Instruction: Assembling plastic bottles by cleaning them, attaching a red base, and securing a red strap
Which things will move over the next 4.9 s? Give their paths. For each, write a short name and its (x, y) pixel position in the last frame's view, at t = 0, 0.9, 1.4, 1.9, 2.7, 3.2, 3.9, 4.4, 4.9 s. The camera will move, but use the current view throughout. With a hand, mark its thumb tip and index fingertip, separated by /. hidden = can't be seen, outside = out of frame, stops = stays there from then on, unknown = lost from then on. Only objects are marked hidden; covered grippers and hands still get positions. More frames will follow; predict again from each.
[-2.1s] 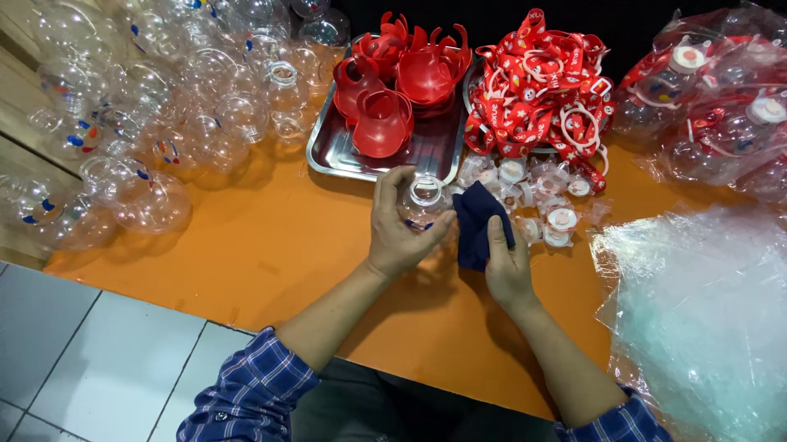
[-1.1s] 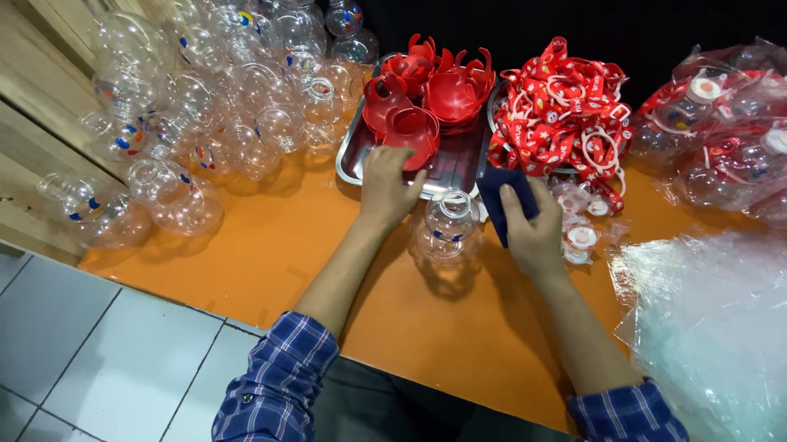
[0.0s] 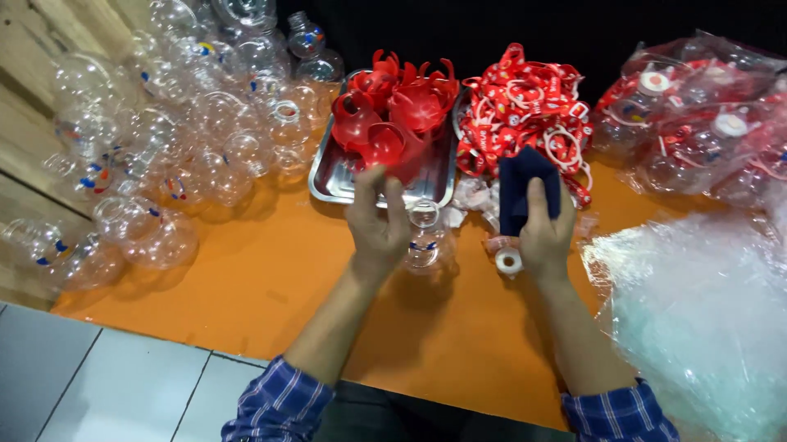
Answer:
dark blue cloth: (526, 187) (544, 207) (508, 214) (507, 215) (546, 216) (572, 235) (490, 265) (492, 265) (498, 255)
red plastic bottle base: (398, 155) (519, 230) (524, 218) (516, 223) (530, 241) (544, 225) (499, 231) (499, 241) (501, 249)
left hand: (393, 187)/(391, 173) (492, 223)/(506, 217) (488, 221)/(499, 212) (488, 219)/(495, 207) (502, 236)/(521, 236) (509, 239)/(507, 212) (471, 216)/(497, 208) (470, 225)/(496, 218) (474, 230)/(502, 221)
right hand: (534, 177)/(523, 181) (548, 210)/(547, 181) (494, 240)/(498, 200) (493, 242)/(500, 202) (556, 230)/(530, 200) (573, 221)/(561, 221) (476, 262)/(471, 244) (478, 258)/(478, 242) (485, 253)/(489, 239)

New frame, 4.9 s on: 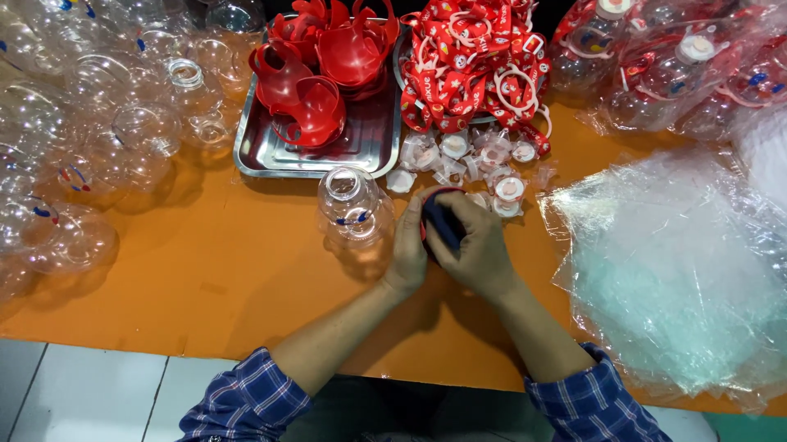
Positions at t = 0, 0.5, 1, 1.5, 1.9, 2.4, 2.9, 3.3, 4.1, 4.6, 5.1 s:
dark blue cloth: (440, 225) (454, 216) (439, 254) (446, 223) (445, 230) (470, 237) (440, 226) (446, 228) (448, 213) (459, 209) (440, 227)
left hand: (415, 197)/(445, 185) (413, 197)/(446, 188) (419, 194)/(449, 188) (419, 196)/(449, 192) (413, 194)/(441, 188) (417, 194)/(447, 188) (415, 195)/(444, 197) (425, 196)/(453, 206) (417, 201)/(444, 198) (416, 200)/(449, 196) (420, 196)/(443, 202)
right hand: (427, 223)/(429, 208) (444, 214)/(450, 196) (433, 268)/(423, 256) (437, 224)/(442, 200) (437, 229)/(437, 216) (464, 247)/(452, 230) (431, 239)/(430, 208) (427, 239)/(424, 222) (443, 218)/(451, 198) (456, 202)/(467, 212) (429, 232)/(424, 217)

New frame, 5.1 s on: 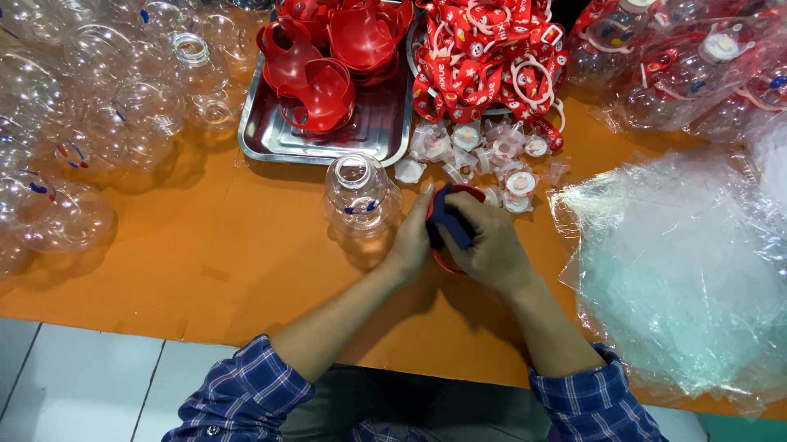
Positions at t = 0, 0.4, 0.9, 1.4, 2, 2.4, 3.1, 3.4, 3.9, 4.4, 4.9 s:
dark blue cloth: (450, 221) (469, 204) (461, 210) (443, 243) (452, 218) (464, 212) (466, 204) (449, 232) (453, 214) (445, 241) (449, 265)
left hand: (428, 188)/(451, 195) (424, 190)/(458, 187) (420, 192)/(449, 181) (429, 190)/(457, 184) (429, 191)/(457, 184) (428, 192)/(457, 194) (426, 192)/(452, 190) (431, 191)/(455, 195) (429, 191)/(458, 192) (428, 190)/(455, 189) (444, 198)/(461, 207)
right hand: (439, 225)/(435, 210) (467, 211)/(480, 198) (472, 212)/(460, 204) (442, 256)/(424, 234) (451, 227)/(448, 207) (448, 209)/(453, 204) (458, 195)/(467, 198) (429, 243)/(429, 231) (457, 223)/(449, 200) (438, 255)/(424, 235) (441, 277)/(445, 280)

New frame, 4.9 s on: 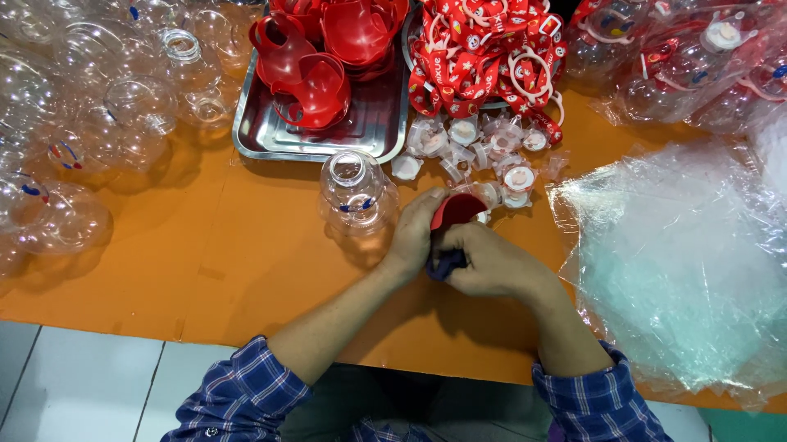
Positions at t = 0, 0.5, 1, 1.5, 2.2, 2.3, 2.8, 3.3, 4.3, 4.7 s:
dark blue cloth: (448, 262) (458, 212) (463, 228) (462, 221) (448, 262) (448, 266) (438, 270) (470, 199) (457, 210) (463, 206)
red plastic bottle base: (455, 217) (445, 217) (448, 216) (447, 212) (456, 217) (457, 218) (454, 215) (434, 221) (445, 231) (448, 229)
left hand: (442, 194)/(460, 203) (434, 183)/(457, 187) (433, 186)/(451, 182) (431, 184)/(451, 179) (443, 188)/(463, 193) (444, 189)/(462, 196) (446, 183)/(456, 194) (429, 169)/(447, 184) (438, 189)/(459, 194) (442, 187)/(465, 199)
right hand: (440, 274)/(443, 277) (465, 224)/(457, 202) (467, 245)/(467, 224) (467, 238)/(466, 218) (450, 268)/(449, 275) (445, 270)/(447, 280) (438, 269)/(426, 272) (478, 205)/(480, 190) (447, 217)/(454, 200) (459, 207)/(465, 196)

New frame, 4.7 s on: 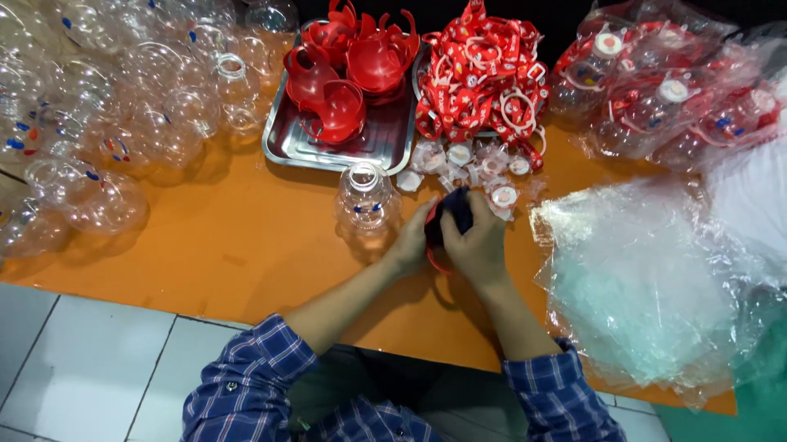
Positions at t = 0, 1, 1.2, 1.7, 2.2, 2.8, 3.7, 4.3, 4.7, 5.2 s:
dark blue cloth: (453, 214) (451, 212) (438, 227) (444, 224) (438, 229) (442, 225) (456, 212) (448, 219) (447, 219) (444, 231)
left hand: (436, 198)/(455, 209) (423, 202)/(446, 200) (425, 203)/(445, 205) (422, 206)/(438, 216) (431, 203)/(452, 202) (432, 205)/(455, 205) (428, 201)/(453, 198) (430, 206)/(451, 208) (424, 204)/(435, 215) (430, 202)/(453, 197)
right hand: (449, 214)/(455, 205) (447, 219)/(455, 209) (426, 246)/(428, 230) (427, 235)/(433, 229) (423, 247)/(425, 234) (426, 236)/(428, 228) (445, 215)/(450, 213) (433, 226)/(434, 219) (438, 227)/(440, 218) (441, 247)/(437, 231)

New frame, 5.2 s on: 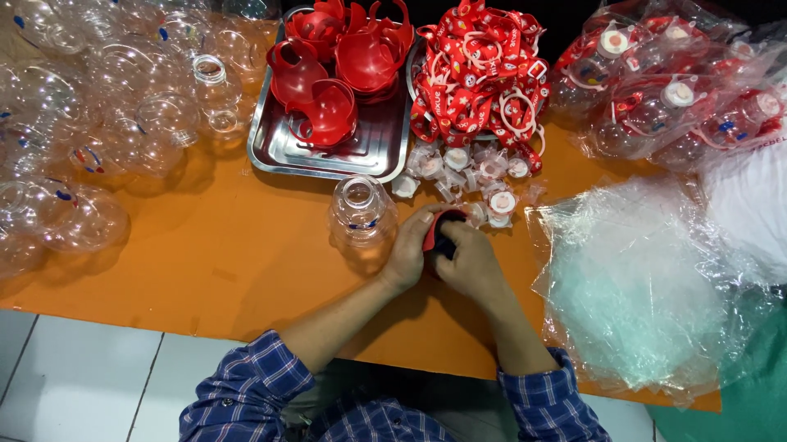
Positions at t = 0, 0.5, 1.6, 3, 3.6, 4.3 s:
dark blue cloth: (444, 239) (448, 235) (472, 221) (440, 209) (426, 219) (482, 203)
red plastic bottle base: (439, 235) (436, 244) (447, 229) (442, 214) (448, 203) (457, 219)
left hand: (430, 213)/(453, 206) (433, 210)/(451, 219) (438, 216)/(445, 188) (413, 200)/(427, 193) (407, 188)/(433, 186) (450, 217)/(457, 206)
right hand: (440, 255)/(437, 239) (434, 242)/(434, 235) (448, 231)/(464, 212) (434, 225)/(430, 190) (417, 241)/(412, 210) (484, 212)/(477, 181)

